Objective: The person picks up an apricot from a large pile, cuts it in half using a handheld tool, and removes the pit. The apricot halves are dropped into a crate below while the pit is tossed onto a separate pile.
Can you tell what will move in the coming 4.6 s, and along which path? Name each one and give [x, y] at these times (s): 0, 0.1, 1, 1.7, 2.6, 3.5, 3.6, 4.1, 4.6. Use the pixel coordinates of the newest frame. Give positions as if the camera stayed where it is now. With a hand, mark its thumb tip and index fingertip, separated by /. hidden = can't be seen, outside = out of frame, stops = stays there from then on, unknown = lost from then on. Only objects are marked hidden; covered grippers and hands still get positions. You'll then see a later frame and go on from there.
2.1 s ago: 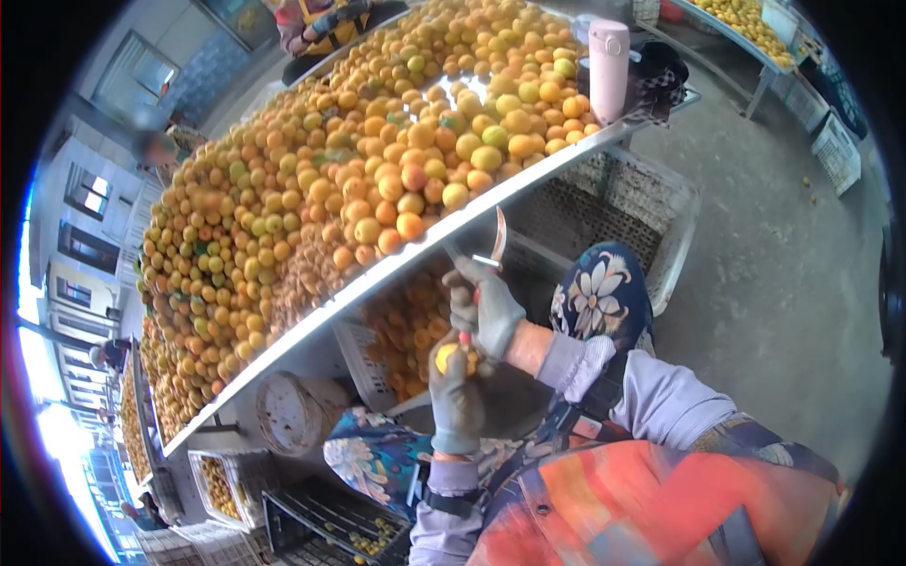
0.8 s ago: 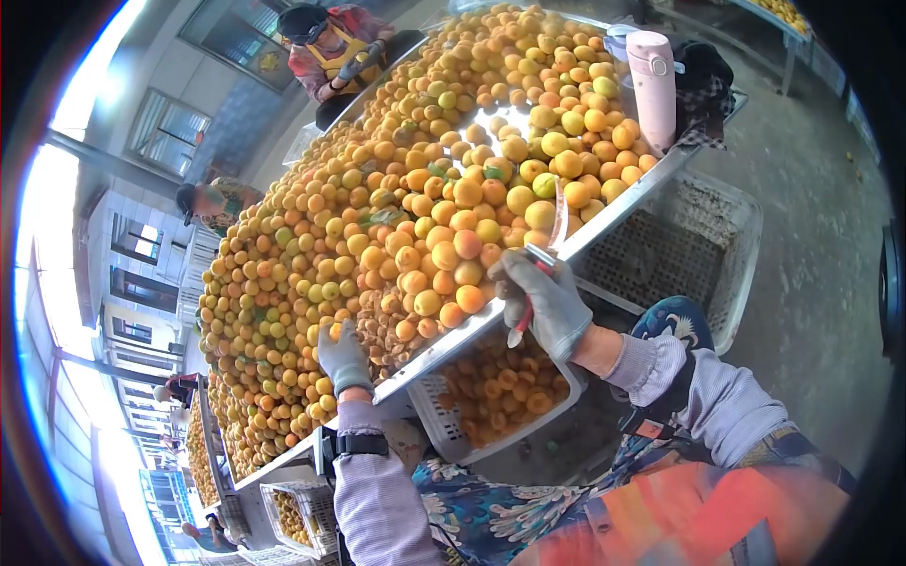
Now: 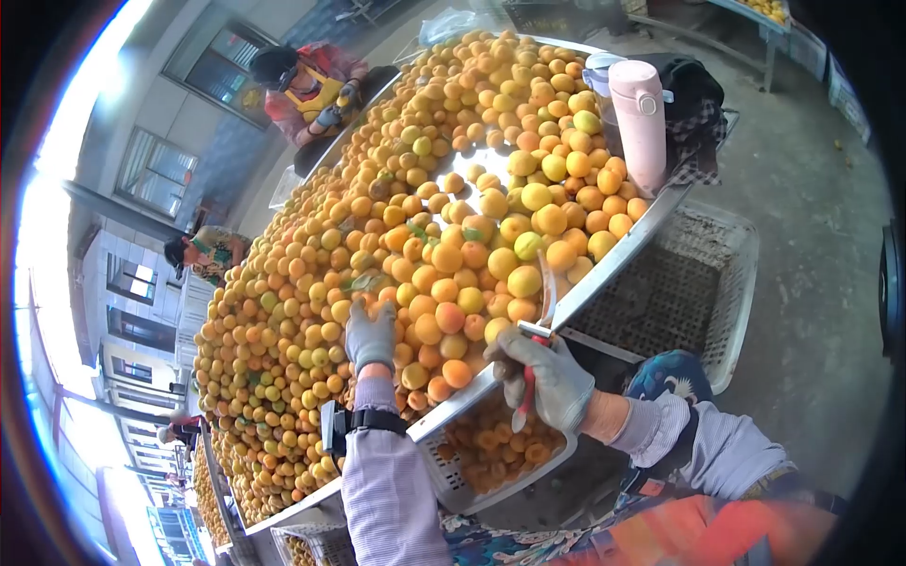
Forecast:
curved knife with red handle: [538, 334] [532, 335] [494, 488] [504, 497] [523, 485] [530, 475] [534, 477] [531, 477] [526, 476]
yellow-orange apricot: [372, 306] [375, 306] [454, 496] [458, 521] [490, 500] [507, 490] [510, 492] [514, 489] [510, 482]
left hand: [388, 317]/[364, 306] [388, 316]/[369, 301] [450, 512]/[443, 473] [471, 542]/[453, 494] [491, 508]/[498, 486] [512, 499]/[510, 476] [512, 495]/[514, 476] [511, 493]/[520, 471] [508, 482]/[512, 467]
right hand: [506, 335]/[496, 358] [502, 338]/[489, 359] [492, 501]/[504, 492] [501, 512]/[513, 506] [524, 500]/[530, 496] [530, 490]/[536, 486] [531, 489]/[537, 484] [528, 490]/[535, 487] [523, 489]/[529, 486]

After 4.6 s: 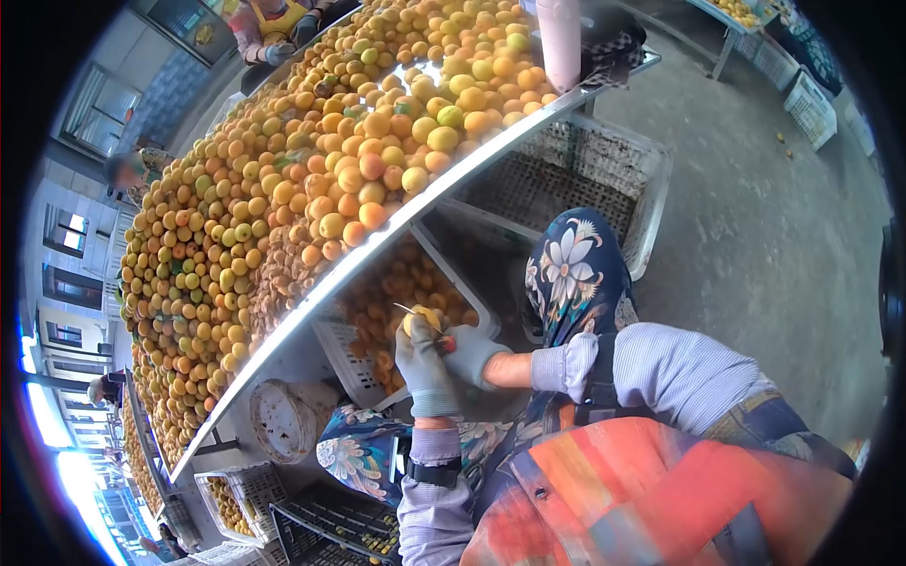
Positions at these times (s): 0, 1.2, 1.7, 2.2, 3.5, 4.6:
curved knife with red handle: [439, 338] [434, 355] [436, 344] [433, 348] [400, 300] [422, 287]
yellow-orange apricot: [420, 324] [414, 342] [416, 331] [415, 334] hidden [410, 325]
left hand: [419, 317]/[423, 311] [393, 334]/[417, 327] [406, 326]/[415, 321] [404, 329]/[421, 327] [389, 327]/[405, 323] [420, 335]/[386, 314]
right hand: [436, 351]/[442, 353] [436, 368]/[439, 367] [437, 352]/[444, 355] [432, 377]/[441, 384] [391, 309]/[408, 317] [401, 295]/[398, 307]

